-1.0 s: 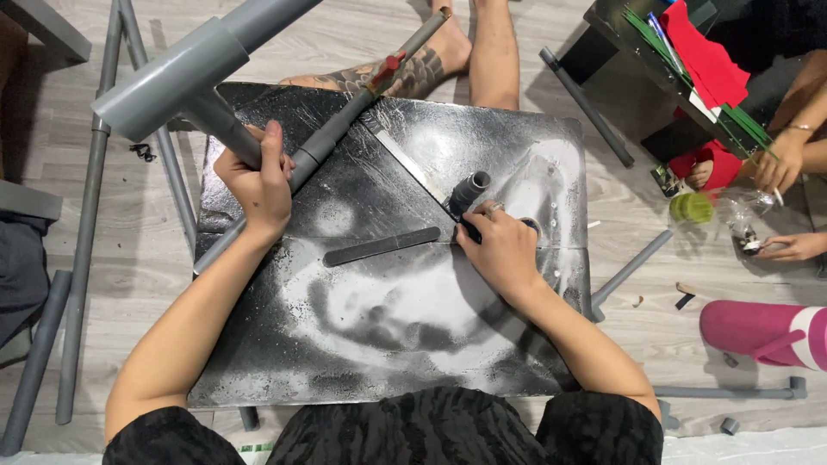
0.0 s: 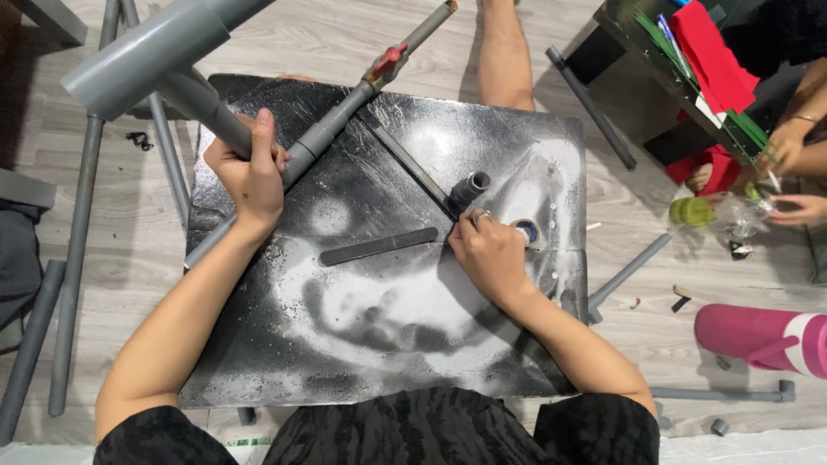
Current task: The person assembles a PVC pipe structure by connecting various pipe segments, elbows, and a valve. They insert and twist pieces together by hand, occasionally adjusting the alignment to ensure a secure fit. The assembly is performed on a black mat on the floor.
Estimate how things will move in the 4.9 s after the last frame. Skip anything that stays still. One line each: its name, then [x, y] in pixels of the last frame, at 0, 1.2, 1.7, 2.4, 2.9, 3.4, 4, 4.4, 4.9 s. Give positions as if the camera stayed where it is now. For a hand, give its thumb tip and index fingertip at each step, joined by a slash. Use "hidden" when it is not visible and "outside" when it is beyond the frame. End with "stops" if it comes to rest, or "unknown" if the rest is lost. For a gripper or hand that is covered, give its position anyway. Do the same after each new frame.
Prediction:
gray PVC pipe frame with blue tap: [217, 119] [217, 119] [221, 114] [209, 114] [231, 116] [219, 116] [212, 118] [217, 151] [178, 114]
gray pipe with red-handled valve: [377, 75] [381, 62] [387, 67] [411, 97] [422, 122] [417, 121] [427, 126] [463, 178] [531, 183]
saw blade with black taped ends: [416, 172] [409, 157] [419, 158] [489, 175] [433, 164] [395, 194] [403, 233] stops
left hand: [262, 109]/[274, 144] [260, 109]/[271, 142] [270, 109]/[271, 131] [264, 117]/[266, 145] [286, 122]/[285, 159] [270, 118]/[275, 158] [266, 126]/[267, 166] [276, 163]/[275, 195] [247, 141]/[253, 146]
right hand: [460, 225]/[463, 216] [464, 216]/[467, 206] [473, 199]/[478, 199] [547, 271]/[530, 262] [471, 241]/[471, 228] [477, 238]/[470, 224] [470, 235]/[467, 214] [504, 187]/[519, 146] [585, 196]/[575, 166]

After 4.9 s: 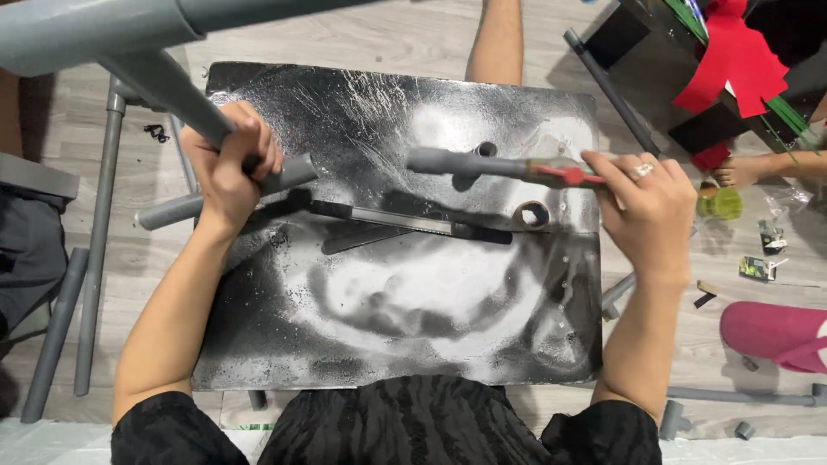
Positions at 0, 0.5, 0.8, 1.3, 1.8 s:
gray PVC pipe frame with blue tap: [184, 101] [309, 76] [343, 72] [361, 100] [351, 115]
gray pipe with red-handled valve: [543, 172] [534, 193] [508, 187] [506, 188] [503, 171]
left hand: [253, 129]/[258, 134] [349, 104]/[340, 103] [356, 80]/[334, 85] [362, 98]/[340, 109] [140, 144]/[151, 144]
right hand: [598, 182]/[586, 151] [577, 215]/[576, 189] [547, 206]/[543, 182] [547, 208]/[543, 183] [681, 220]/[684, 218]

